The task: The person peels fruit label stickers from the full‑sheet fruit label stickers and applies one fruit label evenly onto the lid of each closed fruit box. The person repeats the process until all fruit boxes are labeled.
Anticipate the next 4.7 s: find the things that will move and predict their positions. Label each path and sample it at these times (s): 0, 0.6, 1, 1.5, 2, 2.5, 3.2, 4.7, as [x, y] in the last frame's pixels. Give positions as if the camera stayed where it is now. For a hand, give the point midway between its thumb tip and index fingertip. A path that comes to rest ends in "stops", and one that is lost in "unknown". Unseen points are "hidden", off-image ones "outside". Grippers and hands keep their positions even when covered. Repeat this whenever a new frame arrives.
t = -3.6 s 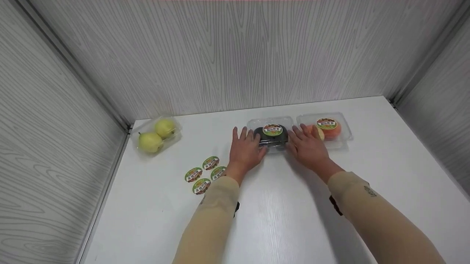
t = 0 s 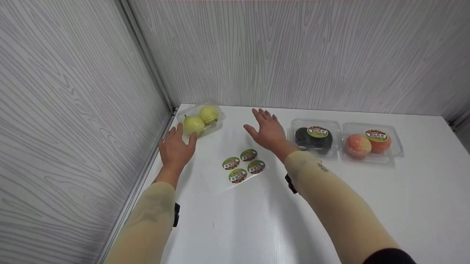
clear plastic box of yellow pears: [201, 120] [201, 120] [201, 120] [201, 118] [210, 120] [229, 123] [233, 125] [237, 126]
left hand: [185, 125] [183, 121] [185, 119] [188, 121] [197, 124] [215, 127] [218, 125] [222, 126]
right hand: [246, 115] [224, 114] [218, 112] [216, 114] [226, 117] [246, 124] [246, 121] [252, 122]

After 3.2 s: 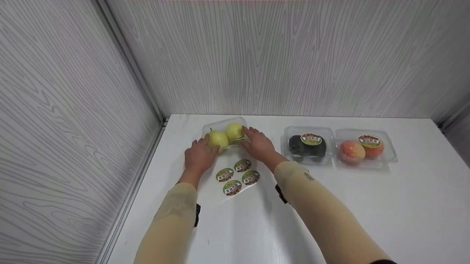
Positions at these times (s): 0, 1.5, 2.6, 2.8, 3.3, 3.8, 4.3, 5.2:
clear plastic box of yellow pears: [225, 135] [230, 136] [239, 141] [242, 142] [251, 149] [265, 163] [280, 171] [304, 183]
left hand: [210, 136] [215, 137] [223, 141] [225, 141] [232, 150] [245, 163] [260, 170] [283, 181]
right hand: [239, 131] [245, 132] [254, 137] [257, 139] [267, 146] [283, 160] [299, 169] [323, 183]

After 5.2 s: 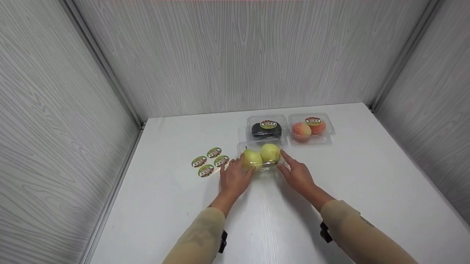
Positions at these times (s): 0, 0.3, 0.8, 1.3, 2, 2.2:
left hand: [245, 157] [248, 158] [250, 158] [250, 158] [238, 146] [220, 140]
right hand: [276, 154] [279, 155] [280, 156] [281, 157] [274, 149] [259, 147]

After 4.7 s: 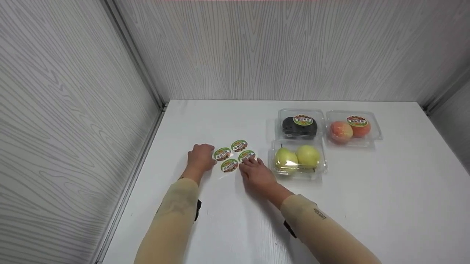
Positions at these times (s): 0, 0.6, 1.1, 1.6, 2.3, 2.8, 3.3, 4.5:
sheet of fruit label stickers: [228, 159] [228, 159] [228, 158] [228, 159] [228, 164] [236, 160] [252, 163] [254, 158]
left hand: [212, 151] [213, 153] [212, 149] [212, 148] [214, 151] [227, 144] [243, 143] [253, 144]
right hand: [237, 166] [239, 167] [239, 167] [238, 166] [237, 158] [241, 144] [250, 143] [254, 144]

